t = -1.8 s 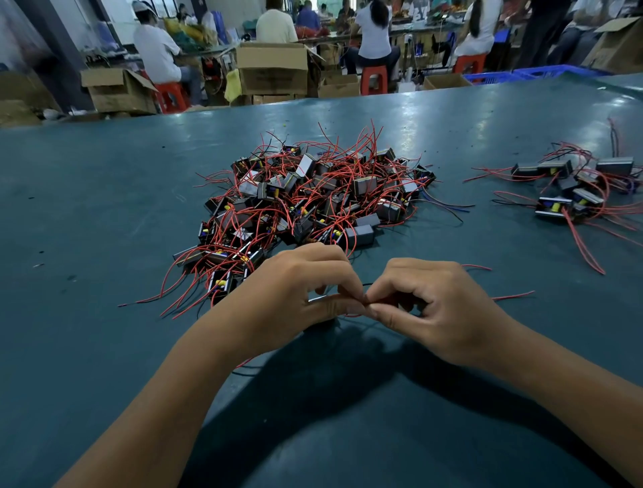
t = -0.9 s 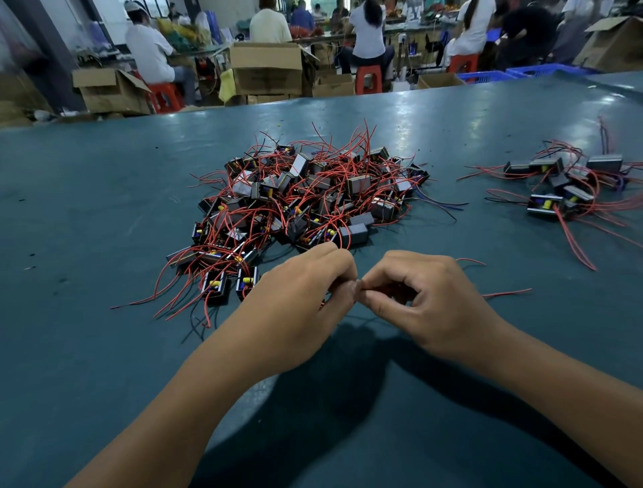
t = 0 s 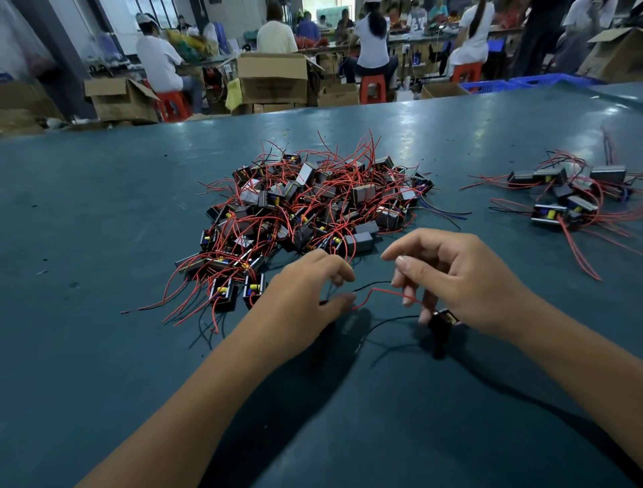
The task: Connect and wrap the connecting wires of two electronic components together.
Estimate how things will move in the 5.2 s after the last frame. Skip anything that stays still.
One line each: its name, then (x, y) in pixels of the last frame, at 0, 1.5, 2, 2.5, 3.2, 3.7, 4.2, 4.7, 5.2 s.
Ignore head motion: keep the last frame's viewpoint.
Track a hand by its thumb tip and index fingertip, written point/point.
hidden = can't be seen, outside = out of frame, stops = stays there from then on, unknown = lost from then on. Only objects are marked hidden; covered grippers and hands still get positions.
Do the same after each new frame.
black component with red and black wires: (443, 322) (431, 330) (424, 334) (420, 335) hidden hidden hidden hidden hidden
left hand: (353, 294)/(353, 281) (361, 263)/(374, 291) (364, 266)/(376, 296) (366, 269)/(378, 297) (365, 269)/(379, 297) (366, 269)/(380, 300) (367, 264)/(366, 265) (362, 275)/(353, 298) (364, 290)/(363, 282)
right hand: (397, 264)/(386, 261) (384, 262)/(377, 268) (378, 261)/(372, 270) (375, 259)/(371, 267) (375, 256)/(371, 271) (373, 261)/(372, 269) (370, 267)/(373, 276) (365, 292)/(370, 295) (373, 287)/(375, 292)

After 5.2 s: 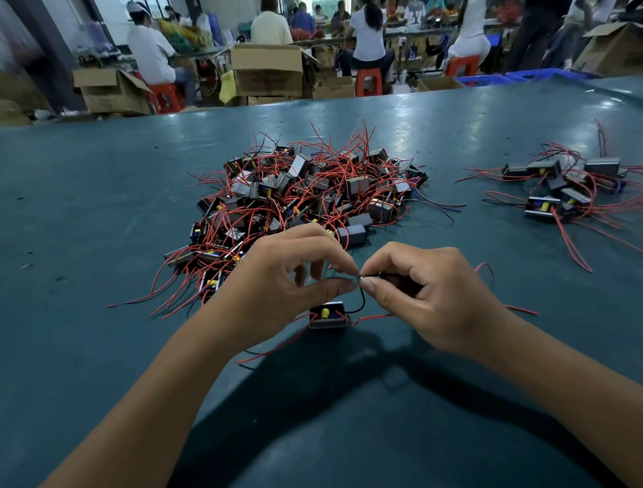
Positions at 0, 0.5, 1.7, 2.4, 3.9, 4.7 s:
left hand: (353, 282)/(353, 274) (353, 288)/(346, 283) (349, 278)/(344, 299) (349, 285)/(346, 279) (353, 272)/(352, 288) (337, 257)/(337, 261)
right hand: (363, 280)/(365, 284) (360, 290)/(357, 288) (360, 281)/(367, 285) (361, 288)/(361, 288) (361, 276)/(367, 281) (394, 235)/(392, 236)

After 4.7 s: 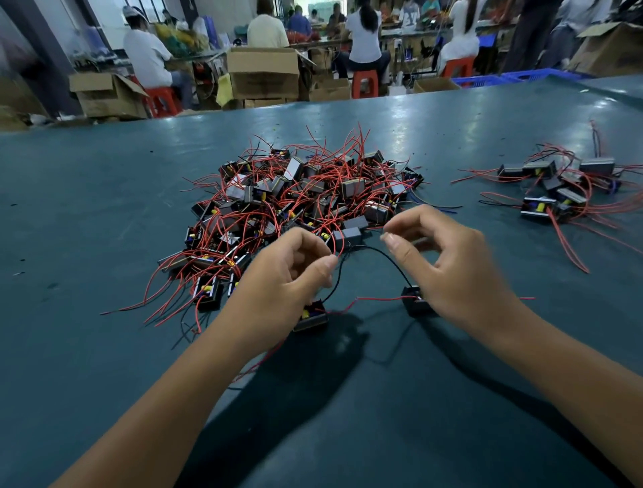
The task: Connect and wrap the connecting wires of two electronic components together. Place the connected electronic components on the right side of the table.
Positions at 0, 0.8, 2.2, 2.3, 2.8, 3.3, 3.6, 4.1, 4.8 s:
black component with yellow part and red and black wires: (310, 317) (307, 297) (340, 292) (343, 293) (342, 286) (433, 212) hidden hidden hidden
black component with red and black wires: (418, 301) (421, 291) (366, 284) (365, 284) (362, 281) (457, 209) hidden hidden hidden
left hand: (332, 261)/(332, 265) (347, 302)/(333, 294) (367, 292)/(340, 295) (369, 292)/(339, 294) (369, 289)/(353, 293) (357, 281)/(349, 293) (351, 281)/(352, 292) (347, 284)/(347, 296) (347, 275)/(347, 289)
right hand: (389, 238)/(387, 238) (378, 273)/(380, 272) (365, 282)/(364, 261) (365, 282)/(361, 252) (345, 316)/(361, 294) (431, 227)/(461, 230) (486, 171)/(511, 157) (421, 185)/(406, 182) (424, 183)/(417, 171)

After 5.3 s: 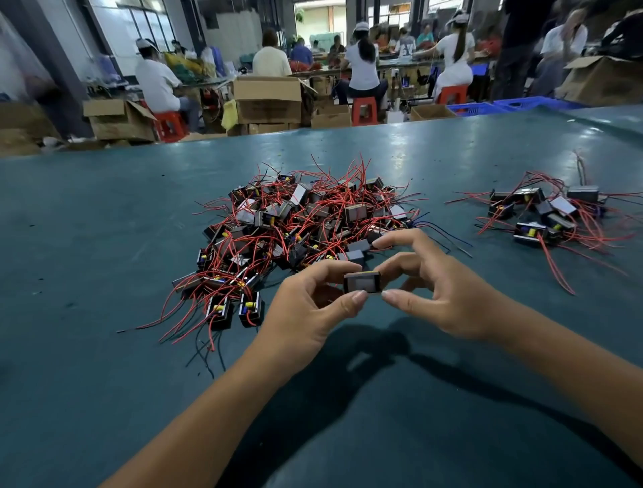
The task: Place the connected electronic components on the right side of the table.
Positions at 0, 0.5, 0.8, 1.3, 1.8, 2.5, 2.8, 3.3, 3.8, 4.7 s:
black rectangular plastic casing: (363, 283) (360, 285) (373, 306) (371, 306) (371, 305) (375, 327) (380, 321) (380, 331) (365, 325) hidden
left hand: (363, 296)/(361, 272) (364, 307)/(360, 277) (375, 322)/(377, 292) (370, 322)/(374, 295) (369, 320)/(373, 293) (375, 341)/(379, 312) (373, 338)/(378, 309) (375, 345)/(380, 317) (372, 339)/(375, 313) (331, 320)/(349, 313)
right hand: (383, 293)/(374, 249) (380, 294)/(368, 266) (369, 309)/(369, 298) (365, 308)/(364, 301) (380, 312)/(370, 308) (387, 330)/(373, 326) (387, 325)/(373, 322) (392, 333)/(379, 333) (379, 327)/(368, 325) (399, 231)/(406, 227)

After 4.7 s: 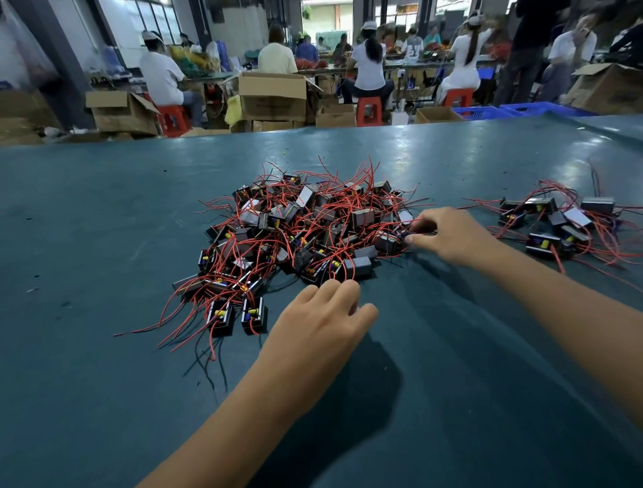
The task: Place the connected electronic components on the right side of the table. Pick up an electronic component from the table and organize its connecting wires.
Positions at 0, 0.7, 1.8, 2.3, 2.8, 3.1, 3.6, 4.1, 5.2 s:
black rectangular plastic casing: hidden (343, 302) (368, 302) (370, 308) (372, 312) (377, 314) (382, 316) (379, 321) (331, 270)
small circuit board with red, black and blue wires: (416, 228) (425, 214) (395, 292) (387, 315) (384, 318) (386, 321) (391, 323) (388, 328) (334, 276)
black component with yellow part and looped red wires: hidden (412, 242) (386, 347) stops
left hand: (335, 332)/(354, 325) (353, 315)/(347, 288) (376, 323)/(373, 289) (374, 327)/(380, 298) (378, 326)/(386, 300) (381, 329)/(388, 301) (385, 331)/(394, 303) (382, 339)/(389, 308) (335, 276)/(335, 266)
right hand: (406, 239)/(414, 234) (415, 220)/(424, 222) (399, 304)/(399, 292) (395, 323)/(387, 308) (397, 321)/(391, 310) (394, 320)/(405, 320) (394, 321)/(407, 316) (387, 326)/(391, 319) (415, 286)/(408, 298)

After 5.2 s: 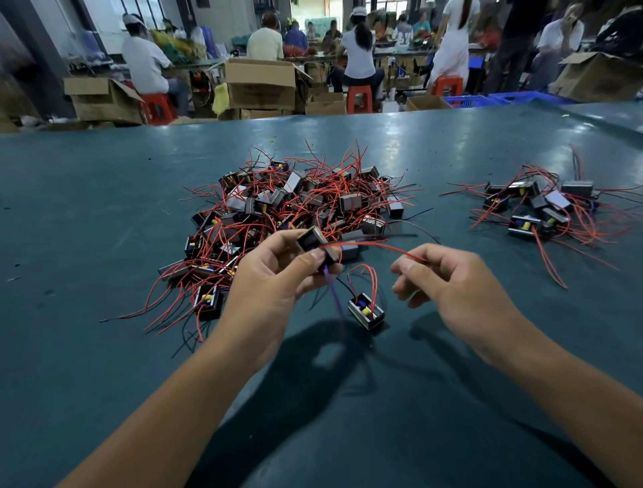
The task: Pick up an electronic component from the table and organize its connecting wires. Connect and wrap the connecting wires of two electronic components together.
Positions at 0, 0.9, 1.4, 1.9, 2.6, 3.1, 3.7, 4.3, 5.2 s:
black rectangular plastic casing: (316, 248) (354, 279) (340, 270) (350, 275) (358, 293) (329, 326) (314, 354) (302, 352) (286, 351)
small circuit board with red, black and blue wires: (318, 250) (354, 281) (341, 272) (350, 277) (358, 295) (329, 325) (313, 351) (302, 351) (286, 351)
left hand: (320, 253)/(321, 244) (346, 283)/(365, 281) (336, 273)/(347, 256) (338, 274)/(352, 243) (347, 293)/(372, 274) (324, 321)/(352, 316) (306, 346)/(315, 348) (355, 340)/(347, 346) (325, 309)/(307, 330)
right hand: (400, 263)/(394, 274) (374, 299)/(366, 285) (402, 275)/(388, 278) (373, 310)/(371, 319) (394, 293)/(403, 303) (389, 319)/(403, 331) (384, 352)/(410, 355) (375, 331)/(397, 341) (406, 287)/(407, 275)

